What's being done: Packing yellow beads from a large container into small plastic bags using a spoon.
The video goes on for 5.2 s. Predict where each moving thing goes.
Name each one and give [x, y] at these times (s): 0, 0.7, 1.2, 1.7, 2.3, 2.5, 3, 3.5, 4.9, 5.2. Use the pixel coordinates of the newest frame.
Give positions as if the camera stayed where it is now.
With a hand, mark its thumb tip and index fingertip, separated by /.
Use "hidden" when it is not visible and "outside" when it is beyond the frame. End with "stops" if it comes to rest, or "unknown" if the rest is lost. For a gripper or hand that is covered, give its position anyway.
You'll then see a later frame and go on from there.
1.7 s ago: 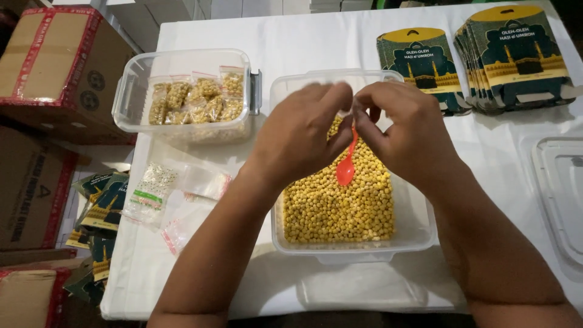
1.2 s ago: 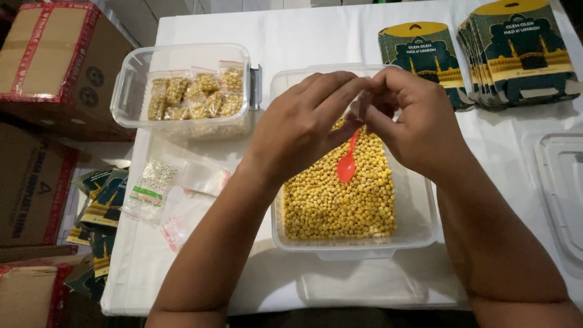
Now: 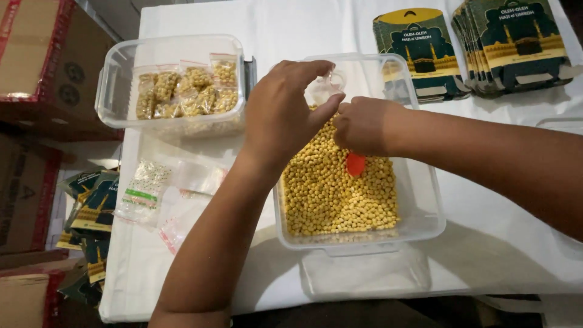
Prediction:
red plastic spoon: [355, 159] [330, 154] [326, 190] [370, 145] [420, 75] [414, 78] [336, 180] [359, 165] [418, 92] [333, 183]
small clear zip bag: [326, 88] [324, 89] [326, 86] [331, 92] [337, 108] [337, 109] [328, 77] [325, 82] [338, 99] [337, 89]
left hand: [338, 95]/[329, 68] [339, 96]/[327, 70] [343, 92]/[329, 65] [347, 103]/[338, 76] [362, 118]/[351, 93] [365, 121]/[351, 92] [341, 83]/[329, 63] [345, 88]/[336, 56] [358, 108]/[348, 80] [356, 98]/[343, 70]
right hand: [355, 137]/[362, 140] [346, 141]/[350, 147] [331, 183]/[330, 190] [379, 143]/[366, 146] [436, 64]/[440, 67] [429, 63]/[444, 75] [356, 174]/[338, 167] [370, 156]/[366, 164] [457, 86]/[462, 95] [359, 175]/[341, 171]

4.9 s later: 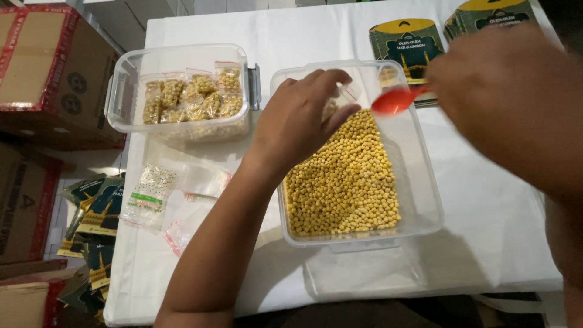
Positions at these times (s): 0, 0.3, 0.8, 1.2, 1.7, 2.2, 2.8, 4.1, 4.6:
red plastic spoon: [414, 93] [334, 183] [362, 166] [416, 115] [413, 76] [337, 164] [359, 170] [425, 82] [423, 83]
small clear zip bag: [339, 100] [338, 91] [337, 89] [344, 107] [346, 105] [339, 85] [332, 78] [348, 102] [348, 112]
left hand: [358, 108]/[348, 83] [356, 99]/[343, 73] [355, 96]/[343, 72] [365, 115]/[353, 89] [367, 119]/[353, 90] [352, 91]/[339, 70] [339, 78]/[339, 61] [363, 108]/[357, 85] [370, 124]/[356, 99]
right hand: [451, 86]/[456, 95] [360, 174]/[342, 171] [378, 157]/[372, 165] [439, 111]/[430, 106] [434, 60]/[468, 80] [348, 157]/[349, 163] [370, 166]/[373, 173] [441, 73]/[447, 74] [438, 76]/[446, 73]

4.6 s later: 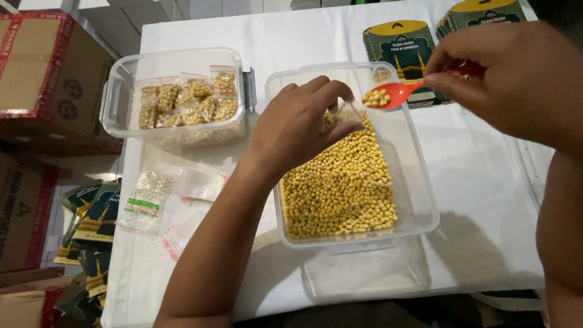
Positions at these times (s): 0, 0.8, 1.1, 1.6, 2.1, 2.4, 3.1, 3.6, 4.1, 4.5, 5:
red plastic spoon: [414, 87] [411, 84] [406, 90] [382, 136] [347, 191] [392, 142] [415, 67] [338, 168] stops
small clear zip bag: [341, 116] [341, 114] [343, 115] [337, 97] [335, 95] [335, 100] [338, 103] [333, 103] [340, 96] [343, 98] [345, 105]
left hand: [363, 127]/[349, 103] [360, 123]/[350, 101] [363, 126]/[351, 101] [350, 106]/[344, 84] [350, 103]/[344, 82] [355, 107]/[347, 86] [358, 115]/[346, 89] [360, 122]/[327, 91] [333, 83]/[330, 85] [333, 86]/[329, 88] [338, 90]/[335, 95]
right hand: [428, 79]/[436, 76] [424, 76]/[435, 75] [415, 84]/[437, 88] [400, 127]/[399, 138] [356, 186]/[352, 190] [409, 138]/[403, 139] [444, 42]/[456, 66] [375, 90]/[359, 97] [356, 79]/[360, 82] [358, 78]/[359, 83] [349, 88]/[351, 91]

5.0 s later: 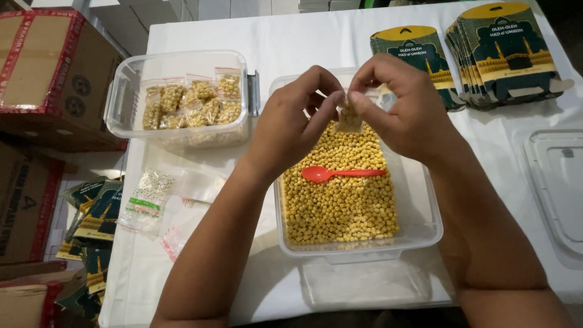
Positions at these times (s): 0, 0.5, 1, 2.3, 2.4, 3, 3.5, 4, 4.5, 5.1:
small clear zip bag: [349, 111] [346, 103] [333, 95] hidden hidden hidden hidden hidden hidden hidden
small clear zip bag: hidden hidden hidden hidden hidden [189, 238] [169, 204] [333, 129] [333, 123] [345, 95]
left hand: [342, 96]/[339, 101] [335, 91]/[331, 94] [344, 108]/[326, 61] [159, 132]/[176, 132] [186, 189]/[191, 208] [187, 256]/[193, 253] [159, 203]/[167, 185] [333, 125]/[345, 70] [333, 115]/[350, 77] [353, 95]/[337, 109]
right hand: [354, 94]/[355, 97] [363, 90]/[367, 92] [355, 85]/[360, 90] [328, 131]/[324, 117] [326, 131]/[322, 115] [329, 137]/[326, 117] [327, 139]/[322, 122] [346, 125]/[345, 116] [346, 116]/[345, 117] [345, 101]/[351, 106]

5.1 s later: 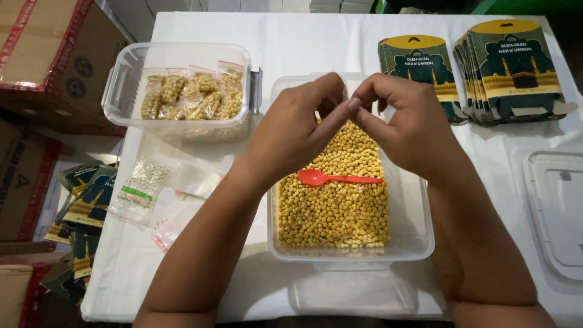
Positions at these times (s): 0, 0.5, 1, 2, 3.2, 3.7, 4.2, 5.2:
red plastic spoon: [338, 179] [338, 179] [338, 179] [338, 179] [333, 178] [316, 174] [331, 196] [420, 113]
small clear zip bag: [349, 102] [350, 114] [351, 114] [366, 114] [333, 103] [334, 107] [334, 109] [339, 126]
left hand: [357, 104]/[340, 116] [349, 111]/[341, 115] [349, 112]/[340, 115] [363, 109]/[366, 101] [339, 114]/[341, 89] [340, 119]/[340, 92] [342, 121]/[341, 96] [356, 139]/[351, 111]
right hand: [348, 108]/[353, 114] [354, 108]/[359, 118] [351, 113]/[363, 116] [363, 115]/[370, 128] [343, 182]/[344, 181] [326, 186]/[329, 189] [334, 192]/[338, 195] [432, 117]/[444, 112]

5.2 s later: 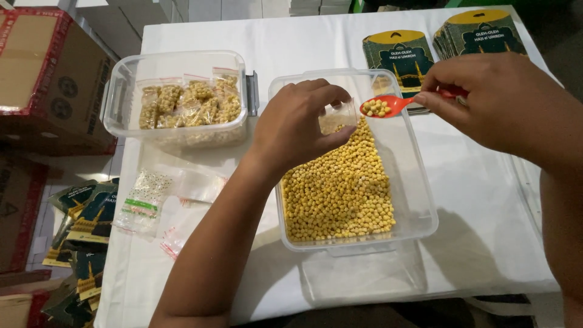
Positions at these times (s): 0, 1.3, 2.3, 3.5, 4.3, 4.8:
red plastic spoon: [410, 100] [387, 108] [374, 75] [392, 44] [341, 174] [411, 98]
small clear zip bag: [337, 118] [336, 124] [334, 111] [323, 83] [331, 88] [341, 100]
left hand: [355, 128]/[347, 103] [359, 136]/[350, 117] [351, 123]/[342, 57] [336, 85]/[331, 64] [345, 97]/[339, 71] [352, 109]/[350, 89]
right hand: [423, 102]/[433, 96] [407, 100]/[429, 117] [353, 99]/[365, 113] [418, 44]/[424, 60] [352, 172]/[352, 178] [428, 94]/[430, 88]

